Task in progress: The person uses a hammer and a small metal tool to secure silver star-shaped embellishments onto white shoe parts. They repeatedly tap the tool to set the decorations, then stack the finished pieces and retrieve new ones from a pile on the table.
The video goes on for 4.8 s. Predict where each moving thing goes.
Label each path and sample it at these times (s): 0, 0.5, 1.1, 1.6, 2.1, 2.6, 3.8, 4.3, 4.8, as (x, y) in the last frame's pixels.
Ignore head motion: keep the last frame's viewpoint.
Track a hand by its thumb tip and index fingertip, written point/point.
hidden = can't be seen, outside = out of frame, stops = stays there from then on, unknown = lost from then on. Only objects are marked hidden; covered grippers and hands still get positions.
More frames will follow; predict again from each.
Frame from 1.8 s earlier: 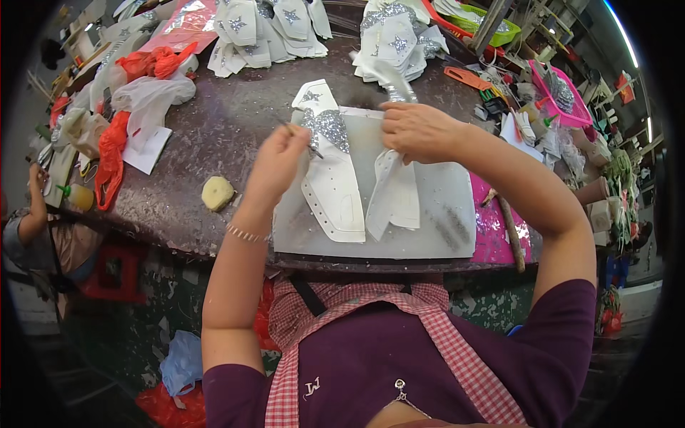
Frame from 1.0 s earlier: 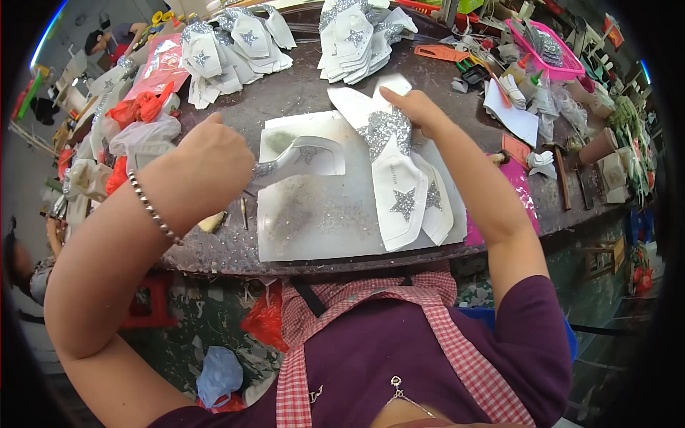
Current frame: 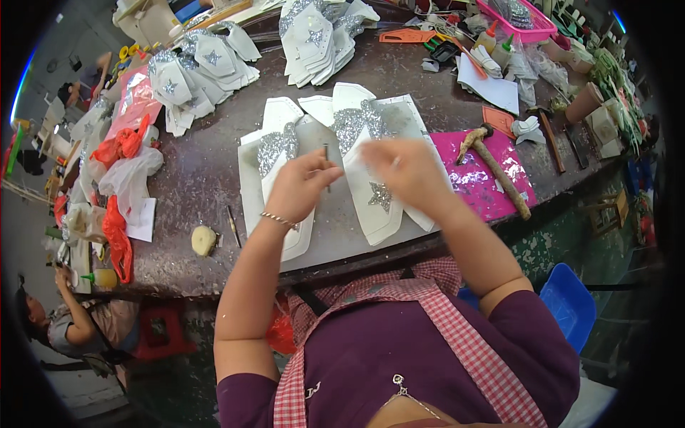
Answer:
thin brass-colored punch: (326, 158) (336, 150) (349, 150) (288, 167) (325, 192) (259, 173) (247, 158) (254, 157) hidden
white shoe upper with silver star: (359, 139) (326, 142) (340, 140) (334, 142) stops
white shoe upper with silver star: (420, 214) (394, 107) (393, 128) (379, 116) stops
white shoe upper with silver star: (306, 24) (306, 24) (306, 24) (306, 24) (301, 24) (269, 23) (254, 112) (262, 110) (299, 171)
left hand: (336, 169)/(333, 170) (341, 167)/(337, 166) (342, 161)/(339, 161) (301, 172)/(299, 170) (323, 192)/(322, 180) (273, 173)/(276, 171) (273, 136)/(283, 123) (282, 134)/(288, 121) (321, 206)/(308, 212)
right hand: (366, 164)/(366, 154) (401, 115)/(399, 111) (408, 156)/(416, 127) (394, 83)/(392, 82) (316, 30)/(326, 20) (302, 28)/(296, 26) (317, 148)/(313, 138) (319, 132)/(316, 122) (341, 207)/(339, 172)

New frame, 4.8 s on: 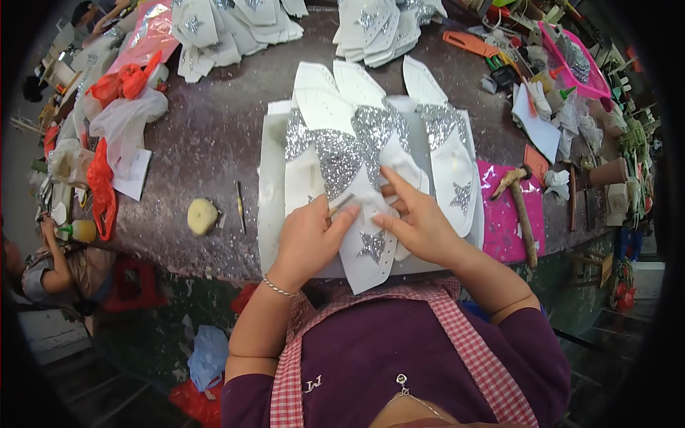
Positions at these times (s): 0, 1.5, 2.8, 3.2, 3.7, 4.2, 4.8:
wooden-handled claw hammer: (520, 205) (520, 205) (541, 198) (463, 208) (453, 205) (523, 201) (515, 195)
thin brass-colored punch: hidden (317, 217) (325, 211) (355, 209) (319, 205) (318, 218) (311, 154)
white shoe upper with silver star: (345, 171) (340, 188) (338, 187) (338, 187) (338, 187) (342, 181) (384, 11)
left hand: (354, 213)/(334, 212) (337, 221)/(334, 216) (339, 213)/(335, 212) (359, 217)/(351, 217) (341, 206)/(335, 205) (337, 211)/(328, 200) outside
right hand: (378, 220)/(382, 178) (461, 207)/(460, 200) (543, 209)/(532, 211) (475, 229)/(474, 196) (470, 228)/(470, 191) (526, 214)/(533, 198) (514, 210)/(523, 195)

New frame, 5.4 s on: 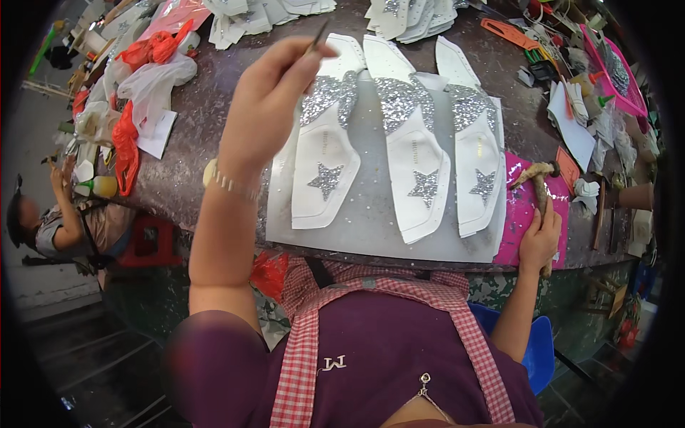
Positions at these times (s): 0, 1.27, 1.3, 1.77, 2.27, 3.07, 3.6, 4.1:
wooden-handled claw hammer: (539, 193) (357, 96) (365, 96) (427, 88) (406, 92) (372, 118) (533, 154) (627, 163)
thin brass-colored punch: (319, 37) (331, 117) (331, 118) (322, 125) (314, 118) (366, 114) (402, 114) (428, 121)
left hand: (312, 58)/(328, 53) (341, 127)/(331, 125) (340, 127)/(330, 126) (333, 130)/(327, 129) (334, 126)/(326, 134) (350, 144)/(339, 146) (420, 124)/(408, 127) (430, 136)/(418, 135)
right hand: (540, 211)/(551, 197) (423, 133)/(411, 86) (425, 135)/(412, 90) (463, 152)/(465, 107) (442, 155)/(440, 108) (443, 160)/(433, 110) (530, 200)/(535, 163) (596, 209)/(605, 160)

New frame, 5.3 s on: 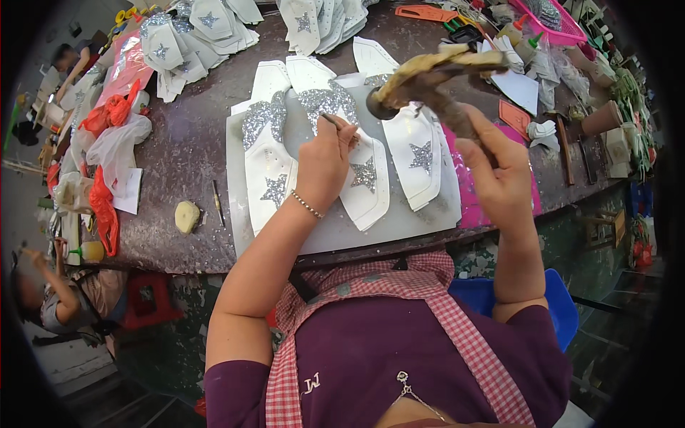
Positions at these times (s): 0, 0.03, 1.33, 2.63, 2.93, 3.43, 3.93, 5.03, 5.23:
wooden-handled claw hammer: (441, 98) (444, 99) (500, 128) (574, 96) (490, 105) (532, 94) (499, 112) (427, 139) (428, 132)
thin brass-colored punch: (334, 123) (337, 123) (386, 96) (407, 110) (393, 96) (408, 110) (391, 101) (223, 179) (223, 179)
thick steel punch: (217, 202) (217, 202) (217, 202) (217, 202) (217, 202) (217, 202) (217, 202) (193, 174) (270, 174)
left hand: (357, 131)/(346, 132) (358, 132)/(347, 133) (400, 103)/(393, 108) (416, 119)/(408, 117) (415, 112)/(404, 113) (422, 122)/(412, 122) (409, 112)/(402, 117) (210, 173)/(204, 170) (260, 166)/(261, 157)
right hand: (457, 142)/(457, 106) (461, 141)/(460, 106) (504, 160)/(506, 137) (556, 131)/(553, 100) (503, 144)/(506, 113) (538, 135)/(537, 110) (510, 152)/(510, 122) (445, 176)/(443, 147) (445, 173)/(442, 145)

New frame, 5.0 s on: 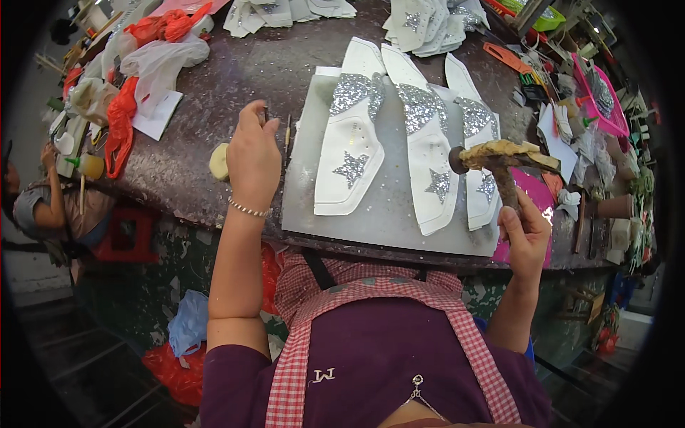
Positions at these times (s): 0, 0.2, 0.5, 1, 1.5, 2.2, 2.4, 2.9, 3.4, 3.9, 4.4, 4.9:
wooden-handled claw hammer: (501, 173) (504, 168) (503, 172) (496, 171) (492, 123) (476, 142) (475, 138) (478, 138) (525, 128) (464, 146) (607, 169) (462, 154)
thick steel punch: (263, 117) (364, 149) (369, 135) (363, 131) (381, 134) (357, 136) (364, 136) (348, 130) (365, 152) (343, 150) (366, 162) (340, 160)
left hand: (278, 123)/(270, 118) (351, 136)/(351, 128) (375, 136)/(367, 126) (374, 140)/(367, 139) (386, 149)/(375, 144) (369, 148)/(363, 146) (373, 152)/(363, 149) (368, 144)/(359, 147) (376, 168)/(361, 162) (357, 161)/(352, 161) (370, 177)/(360, 170) (351, 173)/(346, 170)
right hand: (506, 210)/(509, 185) (508, 207)/(510, 183) (506, 212)/(508, 187) (499, 210)/(501, 186) (505, 175)/(506, 143) (487, 186)/(488, 157) (495, 182)/(495, 150) (486, 186)/(490, 148) (526, 187)/(525, 143) (479, 189)/(480, 156) (557, 197)/(554, 142) (477, 199)/(478, 164)

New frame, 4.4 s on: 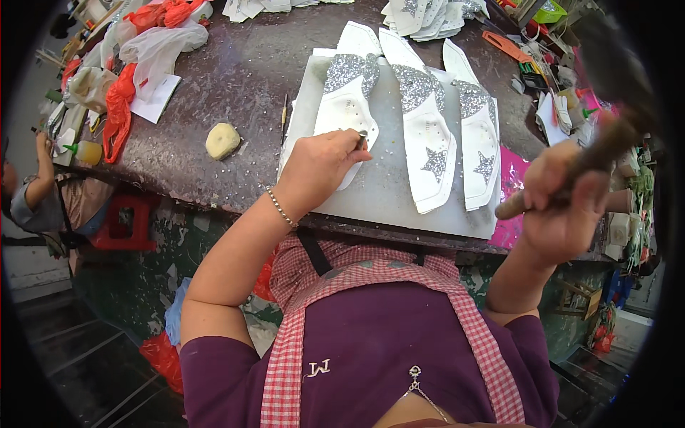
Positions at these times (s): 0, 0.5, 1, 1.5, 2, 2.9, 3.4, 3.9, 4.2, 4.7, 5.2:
wooden-handled claw hammer: (605, 139) (458, 130) (609, 168) (452, 143) (577, 127) (530, 182) (580, 151) (538, 143) (544, 158) (530, 147) (544, 161)
thick steel punch: (362, 139) (336, 138) (359, 148) (320, 151) (343, 161) (444, 110) (446, 114) (445, 118) (441, 123) (440, 127) (438, 131)
left hand: (365, 154)/(356, 147) (346, 150)/(342, 148) (360, 164)/(350, 160) (336, 159)/(331, 161) (349, 174)/(340, 170) (453, 126)/(443, 123) (447, 130)/(444, 127) (452, 133)/(444, 128) (449, 138)/(438, 137) (456, 150)/(448, 143) (449, 149)/(436, 145)
right hand: (556, 168)/(551, 113) (475, 175)/(474, 139) (572, 201)/(542, 180) (469, 183)/(469, 146) (555, 188)/(548, 125) (527, 214)/(531, 190) (576, 189)/(578, 158) (541, 183)/(548, 156) (543, 194)/(549, 170) (547, 190)/(553, 163) (542, 196)/(547, 172)

